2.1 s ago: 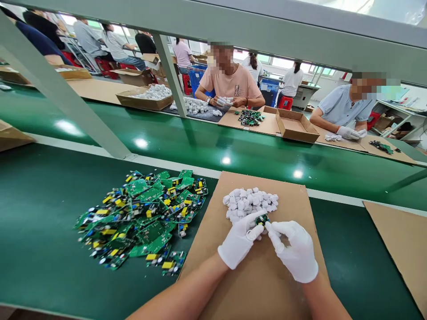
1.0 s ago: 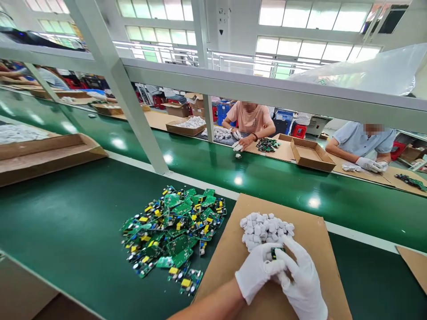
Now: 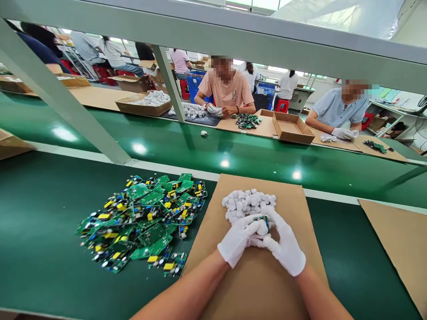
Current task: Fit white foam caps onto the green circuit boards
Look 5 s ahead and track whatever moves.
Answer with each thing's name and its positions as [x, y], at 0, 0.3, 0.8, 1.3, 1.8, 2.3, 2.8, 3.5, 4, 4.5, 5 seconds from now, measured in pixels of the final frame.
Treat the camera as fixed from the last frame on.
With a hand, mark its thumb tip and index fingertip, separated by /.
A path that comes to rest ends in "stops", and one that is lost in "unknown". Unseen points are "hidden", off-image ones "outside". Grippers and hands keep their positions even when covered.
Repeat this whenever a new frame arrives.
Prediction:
green circuit board: [263, 221] [264, 222] [266, 224] [264, 225] [264, 221] [262, 223] [263, 223] [236, 164] [218, 165] stops
white foam cap: [262, 228] [262, 229] [262, 230] [262, 230] [262, 230] [262, 231] [262, 229] [237, 163] [218, 163] stops
left hand: [263, 222]/[268, 224] [262, 224]/[267, 223] [263, 223]/[268, 230] [269, 233]/[273, 228] [266, 226]/[269, 229] [263, 224]/[270, 225] [269, 234]/[272, 231] [249, 168]/[245, 166] [211, 168]/[209, 163] [206, 183]/[204, 180] [261, 232]/[262, 225]
right hand: [261, 234]/[263, 208] [260, 230]/[253, 224] [260, 230]/[257, 213] [266, 224]/[259, 213] [264, 227]/[259, 212] [263, 226]/[254, 218] [267, 224]/[256, 217] [284, 211]/[278, 198] stops

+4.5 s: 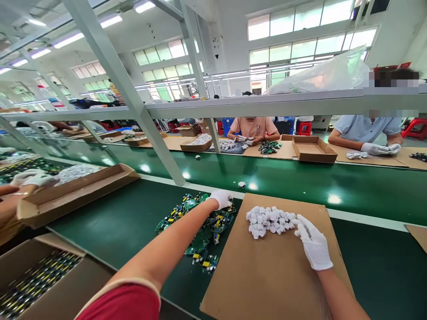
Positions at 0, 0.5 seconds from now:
left hand: [233, 200]/[232, 198] [274, 238]/[276, 233]

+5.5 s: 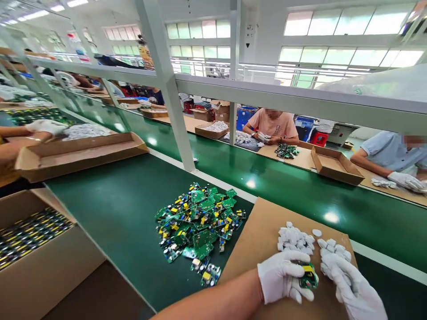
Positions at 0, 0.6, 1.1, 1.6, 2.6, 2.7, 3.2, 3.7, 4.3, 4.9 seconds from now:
green circuit board: [308, 276] [313, 284] [308, 280] [301, 264] [299, 262] [301, 260] [301, 261] [301, 256] [301, 261] [298, 259]
white foam cap: hidden hidden hidden hidden [316, 263] [317, 270] [318, 273] [312, 267] [307, 266] hidden
left hand: [301, 273]/[307, 259] [315, 282]/[314, 269] [310, 275]/[313, 266] [300, 259]/[305, 260] [298, 254]/[304, 254] [298, 255]/[304, 254] [303, 263]/[305, 259] [303, 263]/[306, 252] [308, 270]/[308, 252] [309, 270]/[310, 261]

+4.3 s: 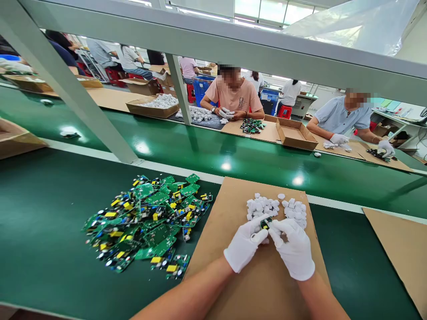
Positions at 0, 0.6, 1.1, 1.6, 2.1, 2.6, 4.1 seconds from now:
green circuit board: [266, 224] [262, 224] [266, 223] [270, 227] [269, 228] [267, 237] [263, 226]
white foam cap: [271, 227] hidden hidden [265, 232] [266, 233] hidden [263, 232]
left hand: [270, 230]/[271, 215] [270, 230]/[272, 222] [267, 227]/[273, 225] [268, 225]/[275, 226] [275, 238]/[276, 230] [267, 230]/[269, 232] [271, 229]/[268, 237]
right hand: [274, 228]/[270, 224] [269, 230]/[261, 222] [265, 233]/[260, 225] [265, 227]/[260, 215] [271, 227]/[263, 214] [270, 228]/[265, 213] [266, 235]/[261, 216]

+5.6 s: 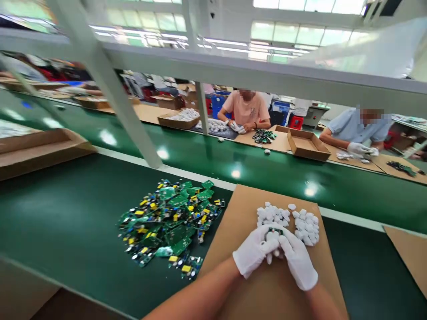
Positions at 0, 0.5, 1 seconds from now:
white foam cap: [273, 237] [279, 242] [281, 244]
right hand: [279, 236]/[271, 230] [281, 238]/[272, 230] [277, 249]/[274, 230]

